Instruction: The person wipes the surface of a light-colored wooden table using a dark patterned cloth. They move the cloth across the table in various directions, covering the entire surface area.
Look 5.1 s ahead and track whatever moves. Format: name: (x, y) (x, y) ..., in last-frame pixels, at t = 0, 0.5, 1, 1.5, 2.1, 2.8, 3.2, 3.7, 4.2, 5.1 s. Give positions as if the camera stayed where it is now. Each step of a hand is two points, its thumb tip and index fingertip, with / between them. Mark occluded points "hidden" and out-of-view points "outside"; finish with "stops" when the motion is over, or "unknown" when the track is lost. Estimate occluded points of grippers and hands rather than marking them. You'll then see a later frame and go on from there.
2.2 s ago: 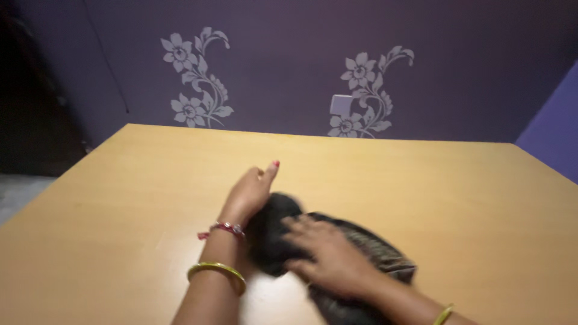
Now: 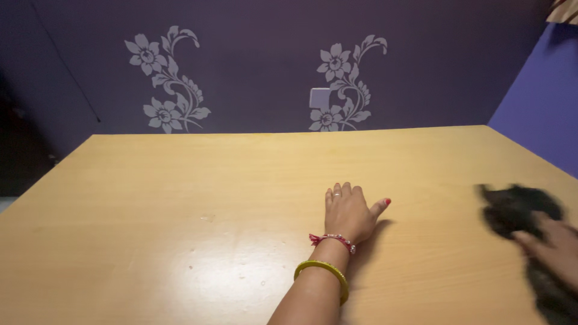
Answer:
dark patterned cloth: (537, 237) (404, 249) (531, 226) (485, 225) (379, 179) (508, 220) (480, 246) outside outside (355, 147)
left hand: (388, 202)/(356, 194) (355, 182)/(321, 180) (392, 212)/(357, 182) (414, 193)/(374, 177) (391, 186)/(351, 173) (401, 200)/(364, 179) (407, 194)/(370, 181) (432, 200)/(391, 172) (449, 194)/(409, 165) (390, 148)/(354, 141)
right hand: (523, 235)/(543, 211) (357, 223)/(356, 191) (507, 201)/(522, 180) (446, 204)/(452, 176) (355, 170)/(357, 151) (471, 196)/(490, 173) (445, 248)/(440, 205) (541, 242)/(563, 218) (544, 202)/(572, 181) (337, 165)/(327, 153)

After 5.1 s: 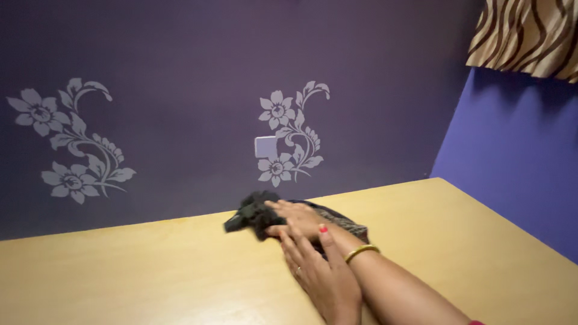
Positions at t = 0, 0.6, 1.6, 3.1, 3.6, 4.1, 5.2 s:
dark patterned cloth: (294, 218) (415, 211) (444, 219) outside outside outside outside
left hand: (324, 232)/(286, 224) (393, 287)/(351, 246) (394, 272)/(351, 239) (418, 278)/(402, 249) outside/(461, 281) outside/(492, 297) outside/(492, 297)
right hand: (276, 242)/(265, 228) (387, 196)/(397, 178) (413, 199)/(432, 187) outside/(490, 294) outside outside outside

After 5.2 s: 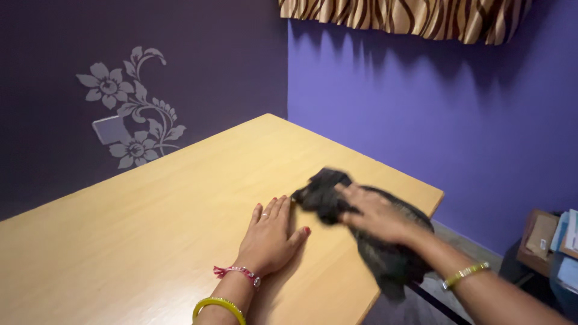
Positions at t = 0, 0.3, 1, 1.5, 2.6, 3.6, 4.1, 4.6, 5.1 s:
dark patterned cloth: (372, 226) (361, 209) (273, 246) (121, 291) outside outside outside outside hidden
left hand: (305, 230)/(285, 198) (305, 224)/(278, 191) (237, 247)/(233, 225) (61, 319)/(54, 291) outside outside outside outside unknown
right hand: (345, 217)/(343, 186) (328, 193)/(337, 170) (261, 265)/(253, 225) outside/(86, 288) (2, 317)/(4, 291) outside outside outside unknown

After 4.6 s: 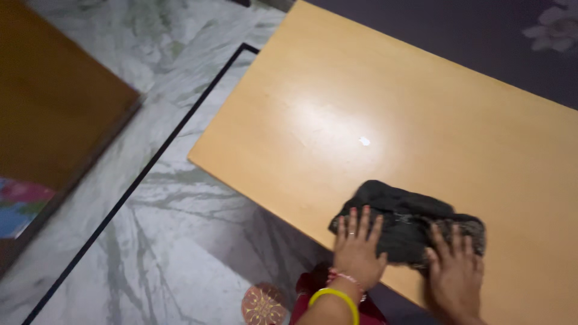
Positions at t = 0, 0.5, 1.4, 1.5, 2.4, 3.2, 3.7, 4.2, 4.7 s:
dark patterned cloth: (404, 226) (316, 205) (337, 199) (317, 188) (314, 183) (312, 194) (245, 205) (318, 206) (291, 224)
left hand: (386, 255)/(378, 215) (300, 227)/(292, 194) (312, 223)/(311, 190) (291, 215)/(290, 183) (293, 208)/(285, 179) (294, 230)/(282, 202) (237, 234)/(221, 208) (295, 240)/(286, 209) (275, 257)/(274, 226)
right hand: (427, 250)/(433, 224) (340, 237)/(327, 209) (368, 218)/(362, 190) (349, 211)/(337, 183) (353, 200)/(354, 173) (352, 207)/(349, 177) (284, 210)/(267, 187) (357, 221)/(356, 192) (336, 237)/(325, 214)

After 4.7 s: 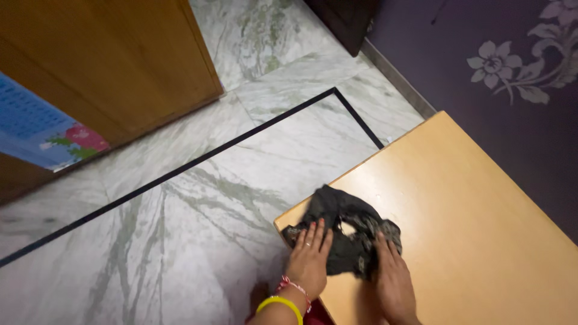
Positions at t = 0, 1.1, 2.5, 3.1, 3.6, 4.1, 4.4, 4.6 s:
dark patterned cloth: (343, 235) (467, 248) (502, 318) (516, 285) outside outside outside (532, 314)
left hand: (319, 260)/(327, 229) (436, 245)/(458, 233) (472, 306)/(502, 306) (491, 271)/(520, 271) outside (507, 299)/(516, 302) (527, 296)/(555, 301) (516, 289)/(543, 290)
right hand: (383, 265)/(381, 239) (470, 284)/(499, 261) outside outside outside outside outside (513, 305)/(550, 324)

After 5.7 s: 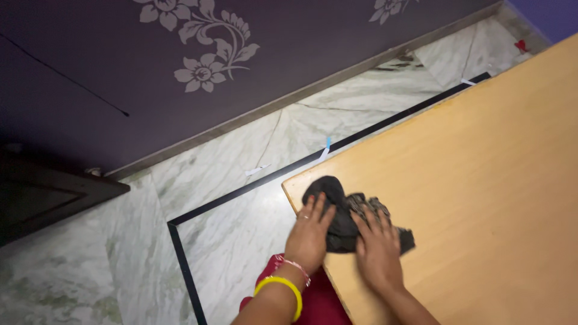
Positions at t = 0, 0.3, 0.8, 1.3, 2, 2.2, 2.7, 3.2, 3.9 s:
dark patterned cloth: (350, 218) (406, 252) (368, 213) (426, 288) (421, 248) (426, 244) (435, 187) (472, 266) (447, 242)
left hand: (319, 231)/(332, 207) (373, 254)/(390, 237) (335, 218)/(353, 197) (394, 281)/(411, 271) (390, 243)/(406, 228) (398, 240)/(414, 223) (410, 183)/(425, 168) (445, 259)/(465, 248) (418, 232)/(442, 215)
right hand: (360, 238)/(355, 212) (413, 276)/(420, 247) (360, 229)/(376, 202) (425, 313)/(445, 291) (423, 264)/(439, 241) (428, 259)/(444, 239) (438, 197)/(453, 178) (478, 281)/(502, 269) (442, 260)/(461, 246)

